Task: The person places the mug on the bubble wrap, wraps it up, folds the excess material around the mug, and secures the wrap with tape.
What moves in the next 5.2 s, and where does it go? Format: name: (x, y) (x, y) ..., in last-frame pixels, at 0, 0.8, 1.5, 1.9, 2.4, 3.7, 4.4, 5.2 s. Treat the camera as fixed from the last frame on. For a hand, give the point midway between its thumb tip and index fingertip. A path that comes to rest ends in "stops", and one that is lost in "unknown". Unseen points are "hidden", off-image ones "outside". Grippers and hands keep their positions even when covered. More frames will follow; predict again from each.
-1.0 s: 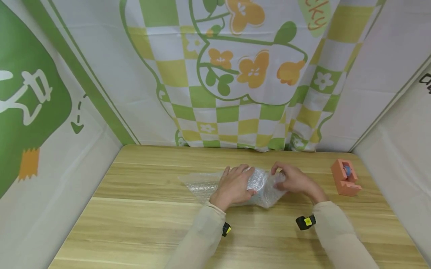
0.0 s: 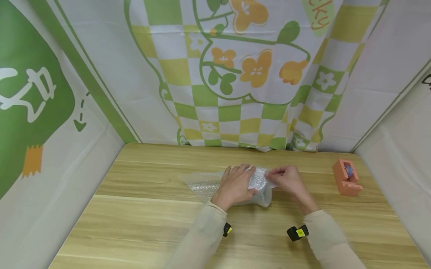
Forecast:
left hand: (250, 177) (249, 177) (249, 177) (248, 176) (248, 176) (226, 188) (228, 189) (225, 188)

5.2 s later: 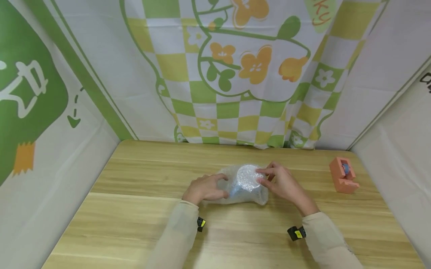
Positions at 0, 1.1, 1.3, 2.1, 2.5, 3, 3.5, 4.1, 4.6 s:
left hand: (223, 186) (224, 175) (217, 167) (240, 168) (247, 175) (252, 184) (247, 186) (241, 184) (238, 185)

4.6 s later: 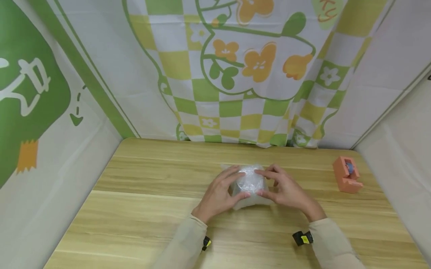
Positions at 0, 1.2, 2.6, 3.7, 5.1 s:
right hand: (249, 182) (248, 188) (247, 182) (339, 175) (347, 182)

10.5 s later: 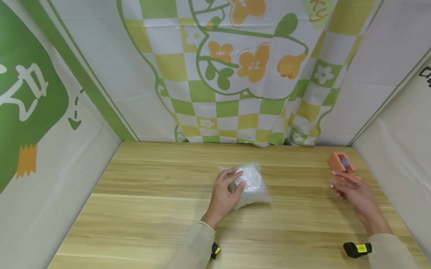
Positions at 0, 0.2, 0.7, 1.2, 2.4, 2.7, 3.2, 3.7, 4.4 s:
piece of clear tape: (332, 179) (326, 177) (297, 174) (261, 176) (246, 177) (246, 177) hidden hidden hidden
right hand: (323, 176) (317, 174) (288, 171) (254, 174) (240, 176) (240, 177) (244, 176) (247, 176) (248, 176)

